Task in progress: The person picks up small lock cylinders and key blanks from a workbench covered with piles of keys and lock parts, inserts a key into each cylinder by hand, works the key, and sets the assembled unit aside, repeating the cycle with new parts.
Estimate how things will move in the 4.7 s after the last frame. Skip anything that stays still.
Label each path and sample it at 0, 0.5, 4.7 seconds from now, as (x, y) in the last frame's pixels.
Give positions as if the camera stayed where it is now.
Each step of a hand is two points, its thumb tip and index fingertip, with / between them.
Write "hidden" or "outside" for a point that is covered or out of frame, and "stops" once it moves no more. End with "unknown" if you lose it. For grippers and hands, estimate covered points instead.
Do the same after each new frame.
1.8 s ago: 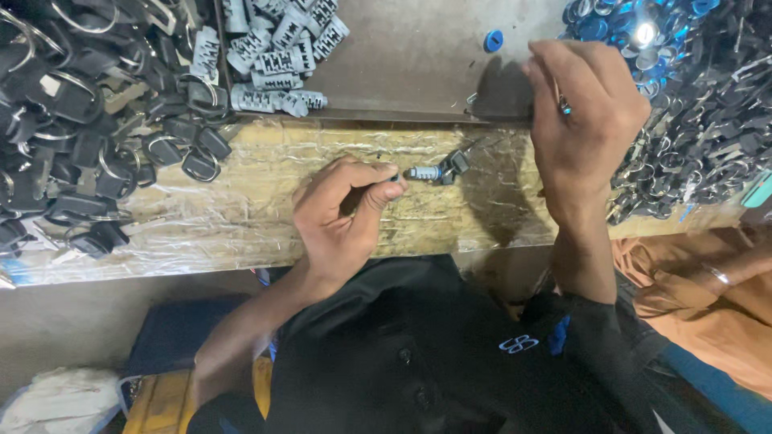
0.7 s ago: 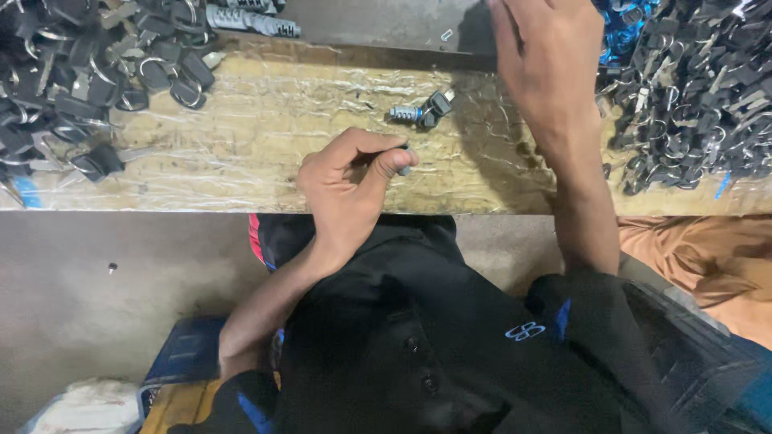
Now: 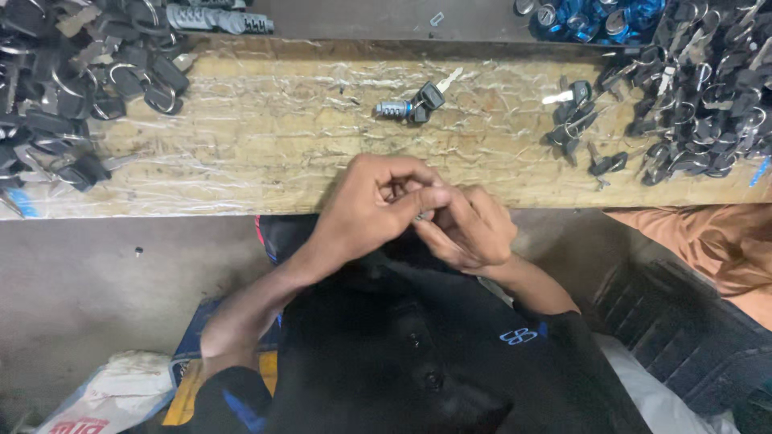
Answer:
grey lock cylinder: (423, 207) (374, 143) hidden
blue lock cap: (412, 143) (379, 138) hidden
left hand: (435, 200)/(439, 191) (381, 143)/(386, 128) (380, 112)/(385, 118)
right hand: (427, 206)/(444, 183) (455, 134)/(443, 97) outside

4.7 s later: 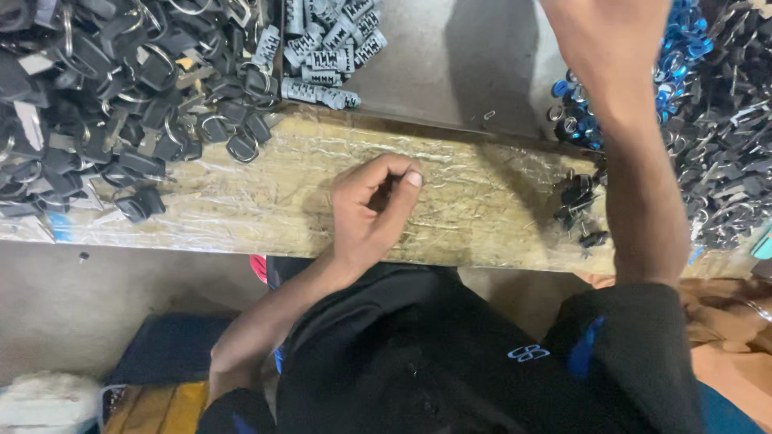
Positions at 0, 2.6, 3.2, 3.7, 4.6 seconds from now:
left hand: (417, 176)/(420, 181) (398, 154)/(401, 154) (445, 191)/(461, 188) (438, 196)/(450, 190) (414, 177)/(418, 179)

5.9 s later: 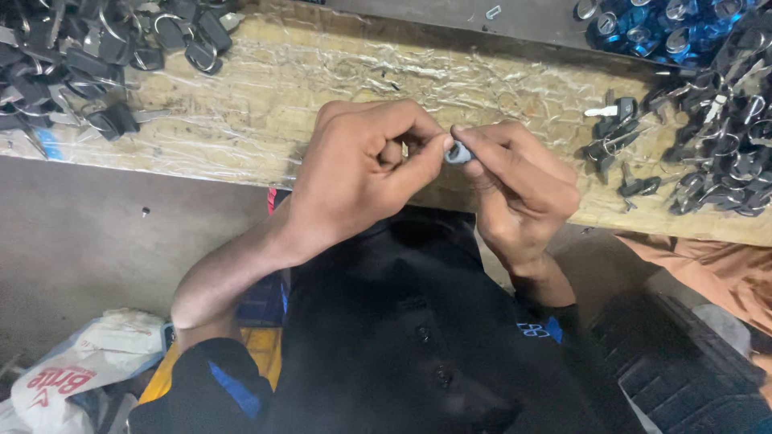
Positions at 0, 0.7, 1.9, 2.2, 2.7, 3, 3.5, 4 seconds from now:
grey lock cylinder: (457, 152) (408, 132) (414, 114) (431, 132) (446, 234) (484, 210) (452, 173) (451, 166)
blue lock cap: hidden hidden hidden (527, 69) (503, 166) (494, 207) (459, 174) (462, 166)
left hand: (439, 148)/(431, 151) (403, 126)/(402, 119) (410, 107)/(409, 98) (429, 132)/(428, 123) (455, 223)/(460, 209) (514, 211)/(518, 205) (464, 178)/(467, 165) (460, 178)/(470, 160)
right hand: (466, 153)/(463, 128) (509, 101)/(525, 64) (554, 10)/outside (530, 75)/(536, 56) (442, 244)/(471, 218) (474, 219)/(497, 214) (646, 196)/(678, 185) (527, 179)/(538, 174)

